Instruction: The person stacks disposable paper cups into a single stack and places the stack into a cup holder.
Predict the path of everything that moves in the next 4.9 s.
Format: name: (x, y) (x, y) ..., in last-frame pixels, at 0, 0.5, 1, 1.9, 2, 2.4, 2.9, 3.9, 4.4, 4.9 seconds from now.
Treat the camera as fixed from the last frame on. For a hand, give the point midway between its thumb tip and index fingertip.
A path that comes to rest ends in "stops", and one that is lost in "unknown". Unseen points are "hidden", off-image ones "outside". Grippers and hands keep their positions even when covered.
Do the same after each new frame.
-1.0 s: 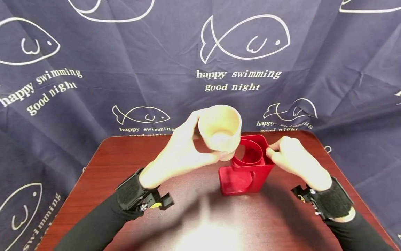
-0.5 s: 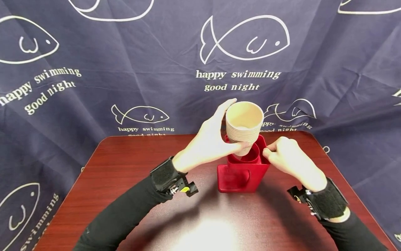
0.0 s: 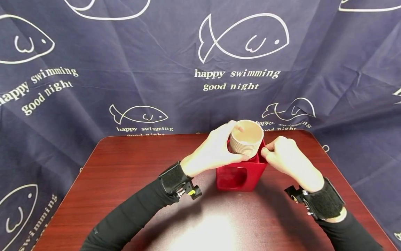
stack of paper cups: (246, 141) (246, 145) (244, 148) (240, 160) (238, 161) (238, 161) (238, 161) (238, 161) (235, 154) (231, 148)
red plastic cup holder: (242, 167) (242, 165) (242, 165) (242, 165) (242, 165) (242, 165) (242, 165) (240, 163) (238, 157) (235, 151)
left hand: (245, 144) (244, 148) (241, 154) (229, 153) (223, 153) (211, 166) (216, 187) (218, 190) (216, 183) (213, 176)
right hand: (272, 157) (271, 158) (270, 158) (259, 154) (260, 153) (262, 156) (261, 166) (260, 168) (256, 159) (251, 150)

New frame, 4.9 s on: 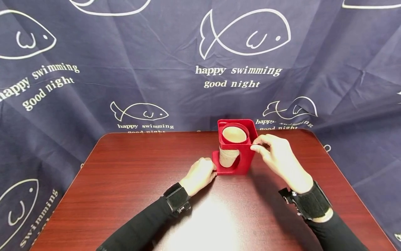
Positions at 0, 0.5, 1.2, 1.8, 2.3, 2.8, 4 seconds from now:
stack of paper cups: (232, 146) (227, 139) (222, 132) (222, 129) (221, 127) stops
red plastic cup holder: (236, 148) (231, 141) (226, 134) (225, 130) (225, 129) stops
left hand: (214, 174) (211, 165) (207, 157) (207, 153) (207, 151) stops
right hand: (252, 148) (246, 140) (240, 130) (238, 126) (238, 124) stops

